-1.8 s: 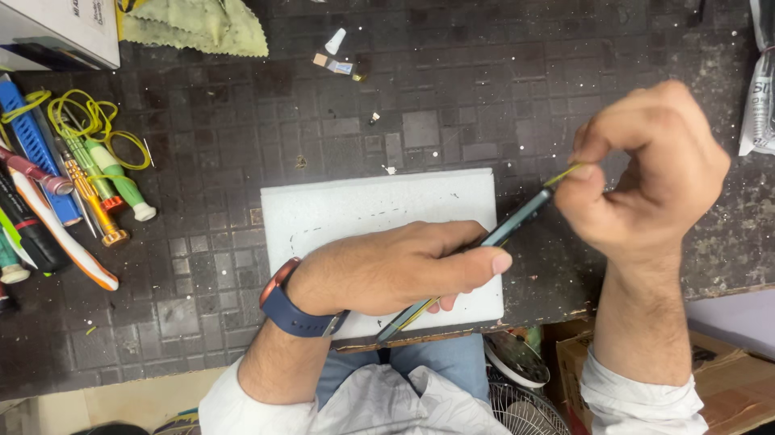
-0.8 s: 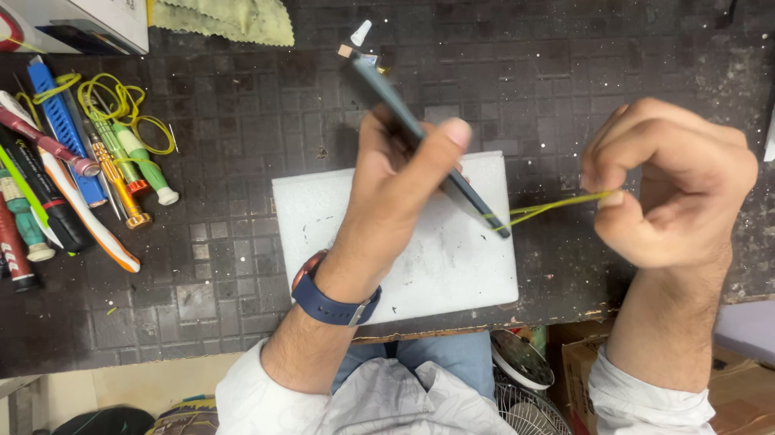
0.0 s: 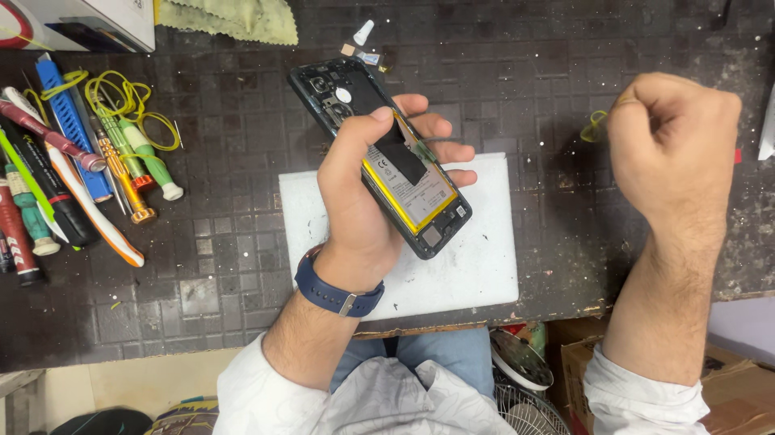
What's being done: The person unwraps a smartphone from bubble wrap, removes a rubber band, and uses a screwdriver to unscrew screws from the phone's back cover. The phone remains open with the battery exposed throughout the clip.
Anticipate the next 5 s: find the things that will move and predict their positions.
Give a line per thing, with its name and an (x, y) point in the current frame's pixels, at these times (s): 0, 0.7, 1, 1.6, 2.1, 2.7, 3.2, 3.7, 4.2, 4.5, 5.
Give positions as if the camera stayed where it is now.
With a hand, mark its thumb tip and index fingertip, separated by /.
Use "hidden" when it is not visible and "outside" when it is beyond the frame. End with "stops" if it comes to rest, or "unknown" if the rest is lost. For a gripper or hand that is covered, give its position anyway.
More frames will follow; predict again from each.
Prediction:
smartphone with exposed battery: (381, 160) (385, 163) (386, 163) (389, 162) (379, 159) (376, 162) (413, 232) (444, 288) (417, 319) (412, 304) (416, 274)
yellow rubber band: (595, 126) (643, 108) (663, 100) (474, 117) hidden hidden hidden hidden hidden hidden hidden
left hand: (376, 116)/(425, 103) (383, 118)/(427, 108) (382, 118)/(422, 107) (384, 123)/(414, 116) (323, 108)/(427, 111) (254, 100)/(419, 93) (328, 124)/(504, 214) (435, 180)/(501, 320) (447, 150)/(508, 245) (331, 73)/(427, 127) (226, 80)/(285, 100)
right hand: (635, 104)/(616, 130) (638, 117)/(636, 154) (649, 116)/(659, 121) (486, 94)/(499, 74) (412, 45)/(407, 32) (441, 252)/(484, 211) (485, 257)/(492, 214) (499, 262)/(550, 258) (496, 308)/(494, 314) (468, 306)/(477, 317) (470, 273)/(476, 295)

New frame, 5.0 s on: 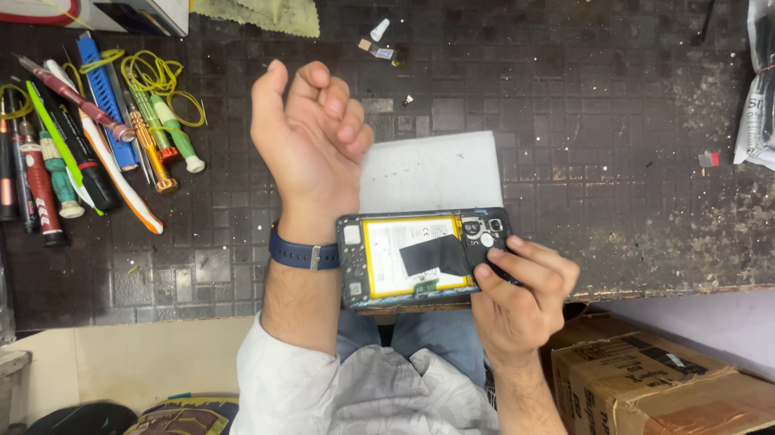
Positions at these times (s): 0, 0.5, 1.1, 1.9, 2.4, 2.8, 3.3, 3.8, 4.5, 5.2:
smartphone with exposed battery: (424, 257) (437, 252) (465, 248) (459, 228) (457, 223) (440, 226) (446, 227) (457, 225) stops
pinkish-red metal screwdriver: (80, 101) (80, 101) (80, 101) (80, 101) (80, 101) (80, 101) (80, 101) (76, 92) (117, 82) (533, 305)
white foam pad: (400, 217) (395, 214) (436, 221) (444, 219) stops
left hand: (270, 63)/(321, 85) (302, 65)/(312, 57) (342, 220)/(353, 170) (355, 240)/(371, 202) (337, 239)/(358, 217) (346, 230)/(362, 214) (158, 134)/(146, 127) (138, 140)/(125, 137) (136, 168)/(127, 161) (493, 380)/(496, 351)
right hand: (475, 258)/(480, 276) (473, 263)/(476, 274) (513, 268)/(513, 278) (494, 263)/(525, 234) (484, 256)/(557, 213) (467, 266)/(532, 220) (467, 264)/(525, 225) (464, 262)/(519, 231) (474, 263)/(536, 242) (496, 290)/(516, 286)

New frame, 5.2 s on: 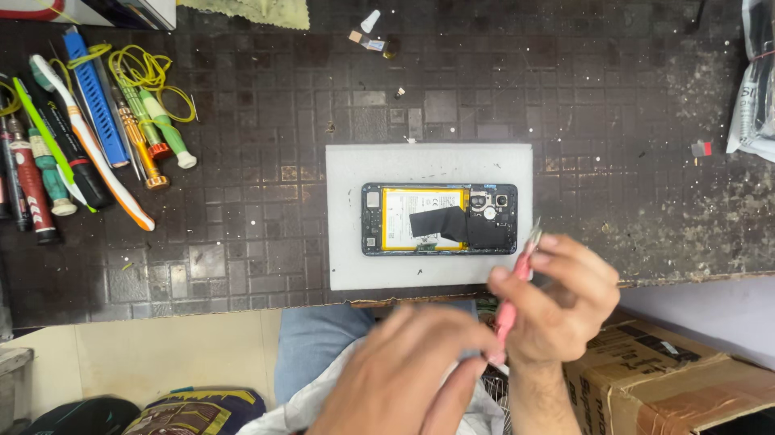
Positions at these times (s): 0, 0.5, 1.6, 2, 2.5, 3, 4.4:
pinkish-red metal screwdriver: (513, 296) (564, 259) (534, 253) (507, 247) (502, 246) stops
left hand: (476, 370)/(478, 342) (434, 209)/(425, 179) stops
right hand: (480, 280)/(499, 276) (529, 249)/(631, 268) (496, 242)/(568, 256) (482, 246)/(544, 246) (483, 244)/(536, 234) (489, 244)/(542, 229) (492, 250)/(527, 225)

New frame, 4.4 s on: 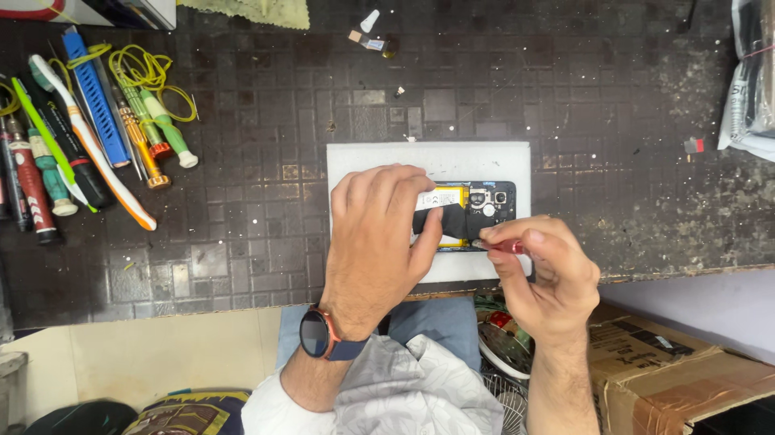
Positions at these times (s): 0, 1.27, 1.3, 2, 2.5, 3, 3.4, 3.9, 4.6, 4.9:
pinkish-red metal screwdriver: (505, 245) (510, 246) (511, 247) (526, 247) (528, 246) (523, 250) stops
right hand: (495, 249)/(531, 224) (504, 250)/(549, 238) (501, 251)/(550, 241) (512, 244)/(561, 249) (515, 247)/(578, 253) (506, 252)/(559, 246) (517, 250)/(565, 252) (515, 249)/(578, 252) (508, 249)/(574, 247) (512, 249)/(570, 244)

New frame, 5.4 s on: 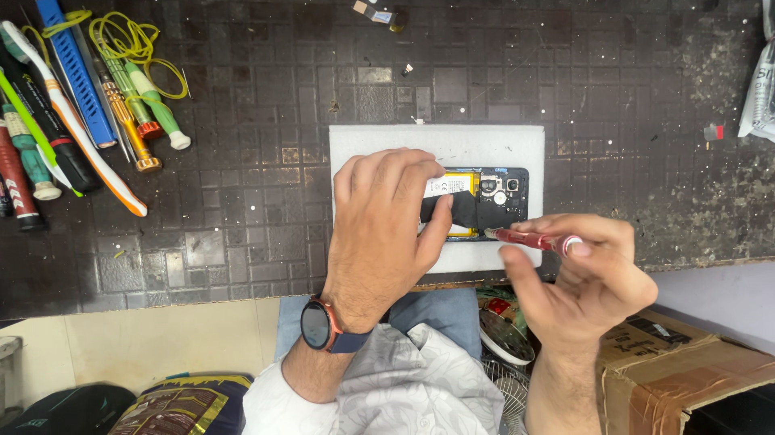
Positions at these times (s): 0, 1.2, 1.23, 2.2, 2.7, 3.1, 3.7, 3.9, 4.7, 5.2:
pinkish-red metal screwdriver: (536, 240) (539, 235) (539, 236) (567, 220) (590, 225) (595, 227) (592, 235) (593, 240) (583, 255) (561, 272)
left hand: (444, 201)/(434, 169) (446, 205)/(434, 172) (446, 205)/(434, 172) (479, 249)/(471, 220) (473, 238)/(473, 233) (477, 238)/(475, 237) (476, 237)/(468, 236) (475, 233)/(467, 234) (443, 90)/(432, 95) (429, 89)/(424, 96)
right hand: (515, 241)/(588, 239) (512, 239)/(584, 234) (512, 242)/(582, 236) (531, 222)/(622, 213) (559, 223)/(650, 219) (567, 226)/(655, 221) (563, 229)/(653, 233) (562, 231)/(651, 241) (552, 247)/(634, 262) (538, 252)/(595, 274)

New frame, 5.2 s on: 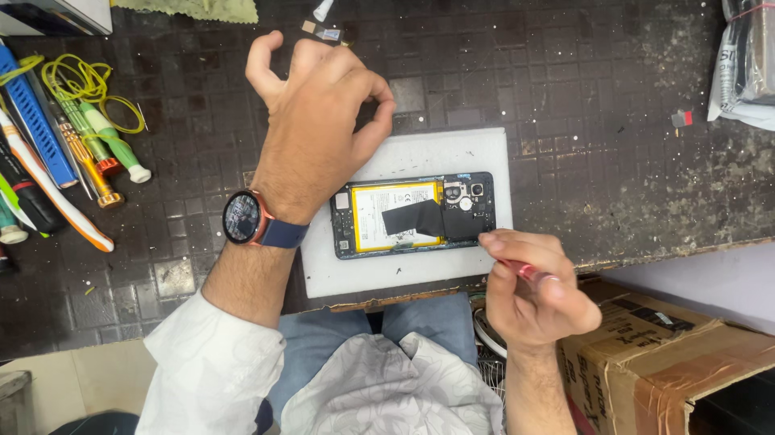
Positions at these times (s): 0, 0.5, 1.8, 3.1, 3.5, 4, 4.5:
pinkish-red metal screwdriver: (524, 271) (539, 257) (535, 257) (540, 258) (528, 257) (538, 254) (531, 260)
left hand: (383, 102)/(378, 110) (411, 118)/(403, 120) (358, 78)/(357, 136) (389, 108)/(365, 133) (430, 149)/(398, 165) stops
right hand: (504, 252)/(553, 271) (521, 247)/(594, 262) (524, 250)/(594, 261) (527, 254)/(591, 264) (523, 253)/(580, 261) (526, 249)/(587, 264) (526, 254)/(584, 267)

